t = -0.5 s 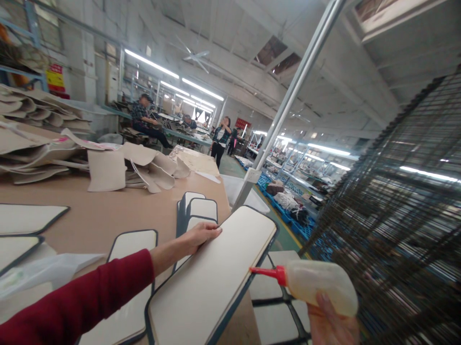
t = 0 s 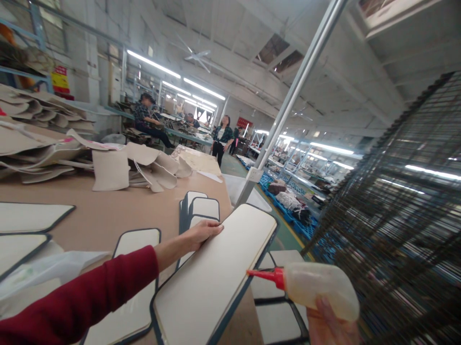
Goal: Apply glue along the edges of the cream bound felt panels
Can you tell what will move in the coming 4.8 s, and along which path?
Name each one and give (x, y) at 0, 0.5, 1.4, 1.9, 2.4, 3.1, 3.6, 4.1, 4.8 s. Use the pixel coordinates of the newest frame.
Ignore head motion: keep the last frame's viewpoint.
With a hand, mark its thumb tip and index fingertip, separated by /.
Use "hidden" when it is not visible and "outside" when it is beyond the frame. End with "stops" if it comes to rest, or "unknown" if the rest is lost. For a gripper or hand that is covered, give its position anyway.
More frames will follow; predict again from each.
glue squeeze bottle with red nozzle: (319, 289) (317, 294) (312, 308) (317, 313) (321, 318) (311, 272) (308, 297) (313, 318) (367, 320)
cream felt panel with dark binding: (215, 275) (215, 276) (220, 271) (222, 262) (226, 249) (235, 267) (239, 267) (246, 271) (270, 289)
left hand: (228, 229)/(225, 232) (230, 227)/(226, 230) (231, 222)/(228, 225) (231, 219)/(229, 222) (230, 213)/(227, 216) (240, 239)/(247, 238) (235, 249)/(251, 239) (244, 253)/(258, 242) (268, 273)/(285, 263)

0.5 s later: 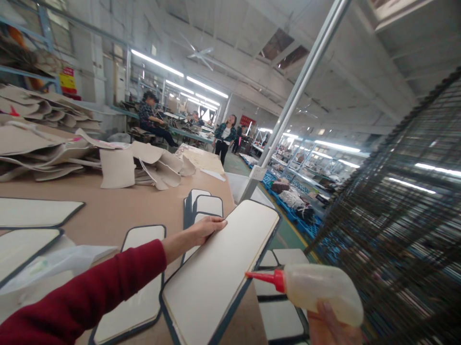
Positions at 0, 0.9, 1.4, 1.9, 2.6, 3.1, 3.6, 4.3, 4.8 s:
glue squeeze bottle with red nozzle: (320, 291) (315, 304) (319, 309) (324, 314) (314, 269) (311, 294) (316, 314) (370, 317) outside
cream felt panel with dark binding: (219, 271) (224, 266) (226, 258) (229, 246) (238, 263) (242, 263) (249, 267) (272, 285) (296, 312)
left hand: (233, 224)/(230, 227) (234, 219)/(232, 223) (234, 216)/(232, 219) (234, 210)/(230, 213) (243, 236)/(250, 235) (239, 246)/(254, 237) (247, 249)/(261, 239) (271, 269)/(288, 261) (297, 288)/(312, 279)
right hand: (313, 294)/(315, 288) (308, 310)/(320, 296) unknown

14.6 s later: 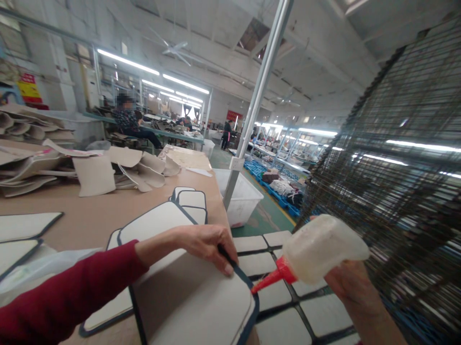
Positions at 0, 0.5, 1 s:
glue squeeze bottle with red nozzle: (321, 249) (332, 265) (310, 256)
cream felt panel with dark binding: (186, 280) (182, 280) (176, 285)
left hand: (238, 281)/(235, 282) (235, 272)/(231, 270) (225, 248)/(212, 253)
right hand: (334, 260)/(323, 221) (333, 271)/(324, 243) (315, 263)/(313, 244)

